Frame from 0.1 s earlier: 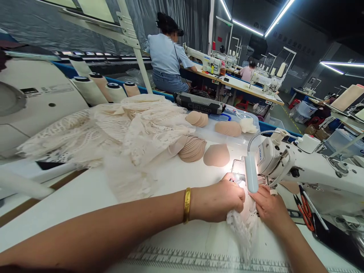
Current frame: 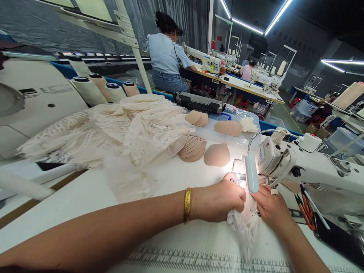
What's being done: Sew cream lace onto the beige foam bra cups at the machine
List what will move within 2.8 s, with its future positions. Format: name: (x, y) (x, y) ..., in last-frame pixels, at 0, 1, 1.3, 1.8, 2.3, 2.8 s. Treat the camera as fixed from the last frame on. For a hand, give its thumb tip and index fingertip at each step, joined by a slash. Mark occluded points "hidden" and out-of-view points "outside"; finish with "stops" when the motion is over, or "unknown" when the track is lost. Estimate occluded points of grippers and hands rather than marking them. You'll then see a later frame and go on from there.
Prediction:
cream lace piece with beige foam bra cup: (245, 218) (240, 211) (241, 204) (242, 204) (237, 200) (242, 192)
left hand: (226, 208)/(234, 218) (228, 195)/(226, 198) (228, 187)/(228, 192) (227, 188)/(230, 194) (226, 197)/(233, 197) (230, 214)/(231, 198)
right hand: (261, 197)/(250, 197) (259, 199)/(251, 203) (265, 194)/(254, 190) (266, 192)/(259, 188) (236, 229)/(239, 204) (258, 194)/(255, 196)

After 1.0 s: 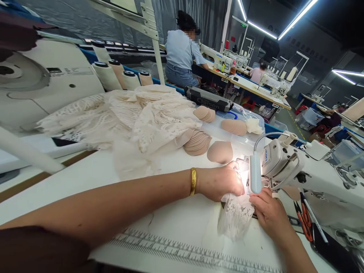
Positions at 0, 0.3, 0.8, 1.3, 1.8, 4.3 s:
cream lace piece with beige foam bra cup: (238, 212) (239, 205) (240, 204) (236, 199) (241, 192) (241, 193)
left hand: (227, 193)/(226, 196) (228, 186)/(228, 190) (227, 187)/(229, 192) (225, 196)/(232, 196) (228, 213)/(230, 196) unknown
right hand: (258, 201)/(249, 205) (264, 198)/(254, 192) (266, 195)/(259, 190) (233, 229)/(238, 204) (258, 197)/(254, 198) (256, 197)/(248, 189)

